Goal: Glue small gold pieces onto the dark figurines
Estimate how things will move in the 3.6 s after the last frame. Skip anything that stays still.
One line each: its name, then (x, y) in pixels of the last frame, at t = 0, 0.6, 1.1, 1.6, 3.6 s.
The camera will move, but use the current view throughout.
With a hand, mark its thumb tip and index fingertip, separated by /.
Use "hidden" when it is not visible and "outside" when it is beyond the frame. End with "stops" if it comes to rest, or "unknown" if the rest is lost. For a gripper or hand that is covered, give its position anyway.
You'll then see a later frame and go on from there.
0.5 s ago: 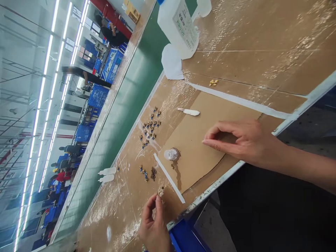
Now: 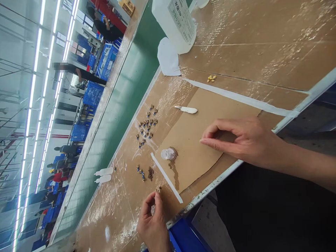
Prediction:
small dark figurine: (158, 191) (159, 190) (159, 189) (159, 189) (201, 239)
left hand: (158, 192)/(156, 194) (157, 191)/(155, 193) (157, 191)/(155, 192) (159, 189)/(157, 191) (195, 243)/(199, 240)
right hand: (204, 140)/(210, 142) (204, 139)/(209, 142) (204, 140)/(209, 141) (205, 139)/(210, 141) (213, 245)/(204, 240)

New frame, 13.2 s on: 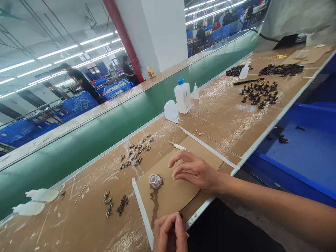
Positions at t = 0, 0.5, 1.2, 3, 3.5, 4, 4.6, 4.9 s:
small dark figurine: hidden (173, 241) (174, 248) hidden (184, 220) (182, 224) (180, 221) (181, 228)
small gold piece: hidden hidden hidden (180, 201) (184, 216) (185, 220) (180, 221) (182, 226)
right hand: (176, 176)/(174, 179) (153, 175)/(156, 178) (148, 176)/(153, 178) (182, 204)/(188, 206) (186, 213)/(185, 216) (187, 216)/(188, 222) (185, 216)/(185, 220) (186, 219)/(185, 222)

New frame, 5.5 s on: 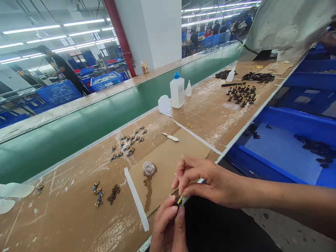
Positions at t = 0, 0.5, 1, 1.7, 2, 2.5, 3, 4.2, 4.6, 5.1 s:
small dark figurine: (178, 203) (179, 204) (182, 205) (183, 207) (183, 209) (185, 208) (179, 207) (185, 201) (187, 199) (191, 197)
small gold piece: (180, 200) (181, 201) (184, 205) (186, 208) (186, 210) (188, 210) (181, 203) (186, 196) (186, 195) (187, 194)
left hand: (183, 207)/(175, 208) (185, 208)/(178, 210) (188, 210)/(180, 212) (189, 212)/(181, 217) (188, 213)/(181, 219) (188, 212)/(182, 219) (180, 208)/(176, 218) (184, 199)/(192, 211) unknown
right hand: (183, 194)/(183, 198) (185, 194)/(184, 200) (189, 196)/(188, 206) (189, 198)/(188, 208) (190, 202)/(188, 211) (193, 206)/(188, 208) (195, 193)/(187, 187) (209, 192)/(197, 181) (204, 189)/(195, 180) (199, 199)/(193, 184)

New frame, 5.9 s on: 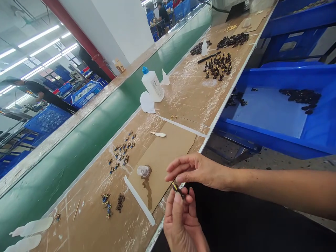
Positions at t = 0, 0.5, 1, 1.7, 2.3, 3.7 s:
small dark figurine: (178, 191) (179, 192) (183, 198) (189, 199) (178, 195) (173, 197)
small gold piece: (175, 187) (176, 187) (179, 191) (187, 195) (177, 191) (174, 193)
left hand: (173, 193)/(175, 190) (170, 187)/(176, 194) (176, 189)/(182, 197) (184, 190)/(189, 205) (166, 203)/(176, 197) (173, 202)/(169, 199)
right hand: (177, 184)/(169, 174) (178, 179)/(169, 172) (179, 186)/(171, 177) (185, 194)/(178, 178) (178, 174)/(175, 173) (188, 177)/(176, 174)

